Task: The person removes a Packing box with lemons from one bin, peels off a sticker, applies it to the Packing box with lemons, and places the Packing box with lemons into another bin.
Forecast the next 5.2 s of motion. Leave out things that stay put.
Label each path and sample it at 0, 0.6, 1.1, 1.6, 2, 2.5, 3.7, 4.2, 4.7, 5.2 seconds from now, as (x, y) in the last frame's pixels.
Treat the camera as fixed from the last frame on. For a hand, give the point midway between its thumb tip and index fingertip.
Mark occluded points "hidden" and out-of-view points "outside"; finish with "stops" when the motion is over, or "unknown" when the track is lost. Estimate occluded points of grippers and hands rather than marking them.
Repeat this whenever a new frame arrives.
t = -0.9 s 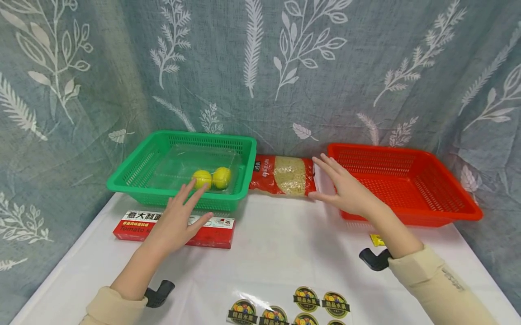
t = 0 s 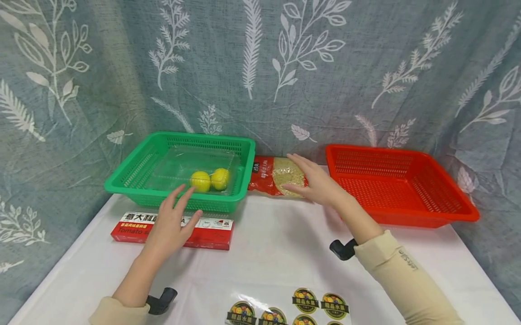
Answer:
left hand: (190, 198) (182, 199) (177, 198) (170, 197) (165, 194) stops
right hand: (274, 171) (261, 171) (249, 173) (243, 174) (234, 175) (223, 176) (208, 170) (210, 165) stops

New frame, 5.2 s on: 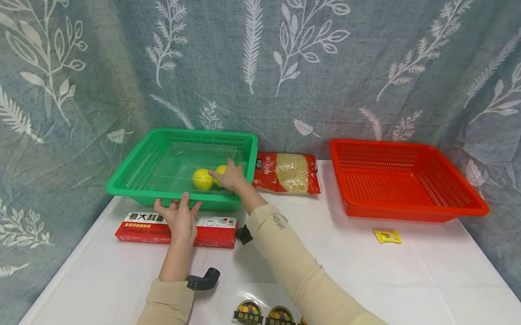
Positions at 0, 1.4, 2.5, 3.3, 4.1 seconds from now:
clear plastic box with two lemons: (197, 167) (194, 167) (194, 163) (195, 157) (215, 157)
right hand: (212, 164) (212, 165) (215, 160) (225, 149) (248, 151)

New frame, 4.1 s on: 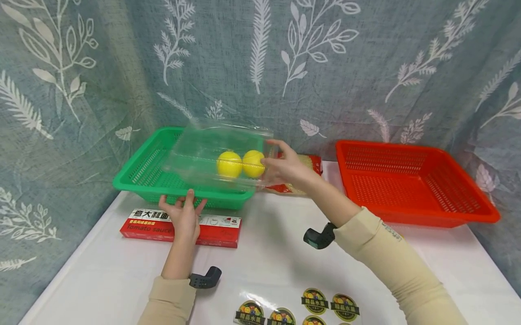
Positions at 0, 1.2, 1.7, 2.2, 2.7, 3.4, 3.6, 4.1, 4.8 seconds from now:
clear plastic box with two lemons: (221, 156) (264, 174) (291, 180) (303, 189) (303, 203) (300, 215) (300, 215) (297, 217) (296, 227)
right hand: (253, 151) (301, 171) (325, 179) (338, 188) (338, 203) (335, 214) (334, 215) (330, 218) (327, 224)

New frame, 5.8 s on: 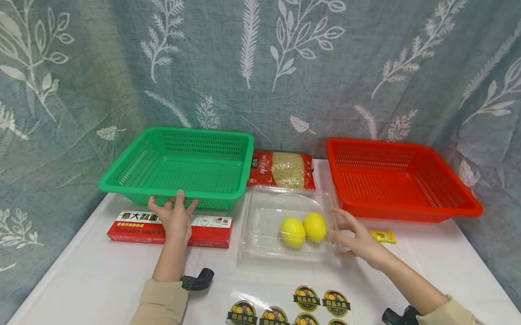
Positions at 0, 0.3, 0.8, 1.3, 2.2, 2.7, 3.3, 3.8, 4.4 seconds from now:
left hand: (160, 190) (164, 190) (171, 192) (184, 204) (224, 238) (244, 265) (257, 278) (267, 290) (272, 296)
right hand: (319, 219) (318, 219) (326, 222) (341, 227) (329, 249) (311, 269) (298, 281) (294, 286) (294, 287)

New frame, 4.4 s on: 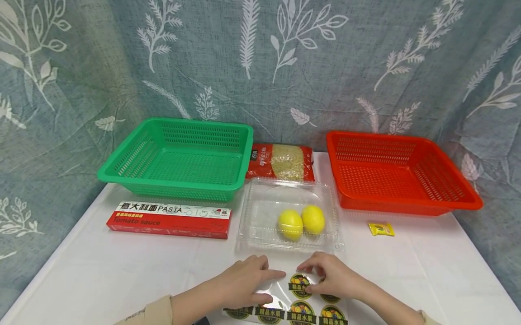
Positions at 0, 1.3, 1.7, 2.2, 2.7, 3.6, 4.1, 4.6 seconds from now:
round black and gold fruit sticker: (300, 285) (300, 285) (300, 287) (301, 285) (305, 285) (303, 272) (299, 269) (299, 266)
left hand: (268, 285) (269, 283) (269, 286) (268, 285) (267, 286) (275, 265) (276, 261) (276, 259)
right hand: (289, 277) (290, 273) (292, 273) (293, 270) (296, 269) (293, 256) (289, 252) (289, 248)

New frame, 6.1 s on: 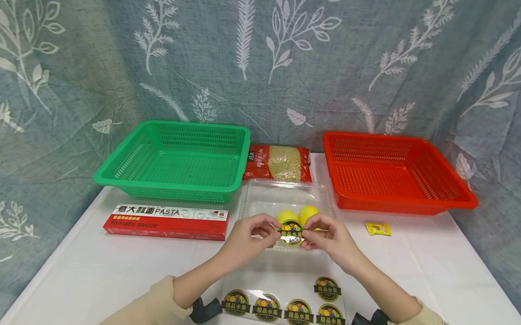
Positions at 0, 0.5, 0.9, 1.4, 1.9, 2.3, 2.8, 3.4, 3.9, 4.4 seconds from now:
round black and gold fruit sticker: (291, 232) (292, 217) (292, 208) (290, 201) (287, 205) stops
left hand: (270, 231) (271, 217) (271, 207) (270, 200) (268, 202) (269, 203) (269, 203) (269, 204) (268, 204) (264, 205)
right hand: (292, 231) (293, 217) (291, 207) (289, 201) (286, 203) (286, 203) (286, 203) (285, 204) (281, 206) (287, 205)

